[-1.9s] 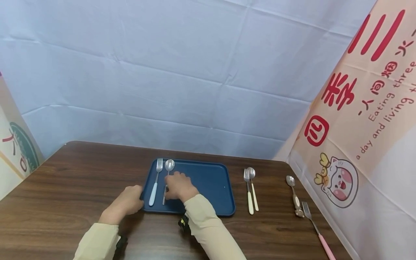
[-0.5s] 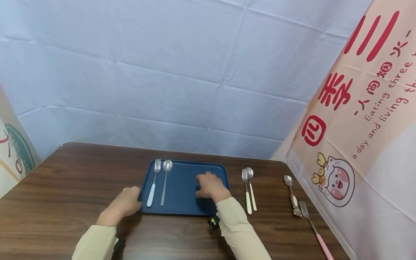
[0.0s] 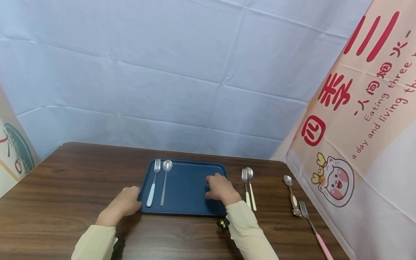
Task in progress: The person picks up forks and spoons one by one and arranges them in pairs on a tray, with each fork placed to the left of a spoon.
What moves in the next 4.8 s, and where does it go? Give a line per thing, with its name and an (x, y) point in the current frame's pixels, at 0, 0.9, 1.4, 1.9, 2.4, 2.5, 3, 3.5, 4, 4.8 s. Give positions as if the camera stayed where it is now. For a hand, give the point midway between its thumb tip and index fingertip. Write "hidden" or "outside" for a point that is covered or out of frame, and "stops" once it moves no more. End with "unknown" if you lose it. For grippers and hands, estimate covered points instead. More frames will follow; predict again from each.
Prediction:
right hand: (211, 189) (232, 190) (241, 194) (245, 196) (245, 196) (245, 196) (248, 199) (248, 197) (249, 198) (249, 194)

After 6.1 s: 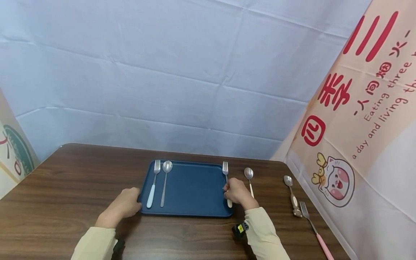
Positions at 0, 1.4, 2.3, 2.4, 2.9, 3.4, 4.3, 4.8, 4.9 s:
fork with pale yellow handle: (228, 185) (209, 184) (195, 186) (193, 186) (189, 186) (186, 186) (182, 186) stops
right hand: (230, 193) (212, 192) (196, 195) (195, 195) (190, 196) (187, 195) (182, 194) stops

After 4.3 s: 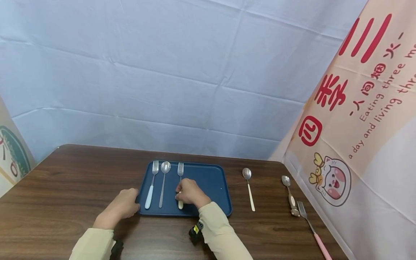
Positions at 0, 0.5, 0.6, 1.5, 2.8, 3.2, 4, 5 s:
right hand: (181, 195) (181, 195) (181, 195) (181, 195) (186, 196) (192, 195) (209, 192) (232, 190)

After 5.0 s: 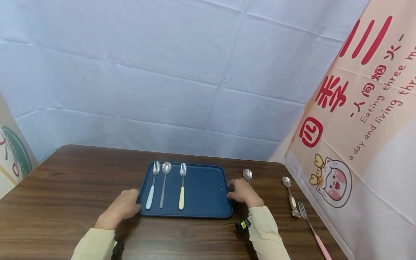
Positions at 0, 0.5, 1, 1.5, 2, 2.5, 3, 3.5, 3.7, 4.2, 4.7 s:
right hand: (233, 190) (240, 191) (248, 193) (253, 193) (256, 194) (255, 197) (255, 197) (256, 197) (256, 196) (255, 195) (253, 194)

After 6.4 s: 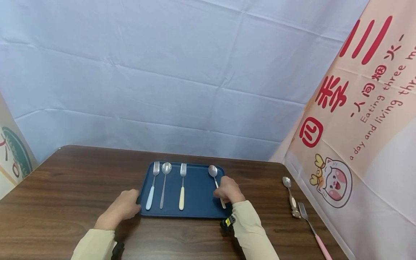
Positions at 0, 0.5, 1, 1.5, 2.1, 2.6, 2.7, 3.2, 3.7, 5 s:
spoon with pale yellow handle: (218, 187) (211, 188) (206, 189) (201, 188) (198, 188) (195, 188) stops
right hand: (224, 194) (217, 195) (212, 195) (207, 195) (203, 195) (198, 196) stops

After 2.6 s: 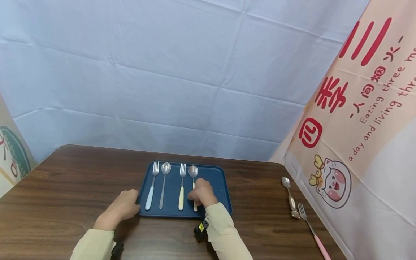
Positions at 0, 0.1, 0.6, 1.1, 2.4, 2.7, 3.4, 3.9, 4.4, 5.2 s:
right hand: (198, 196) (197, 196) (196, 197) (196, 196) (197, 199) (198, 198) (205, 198) (217, 198) (227, 198) (245, 201)

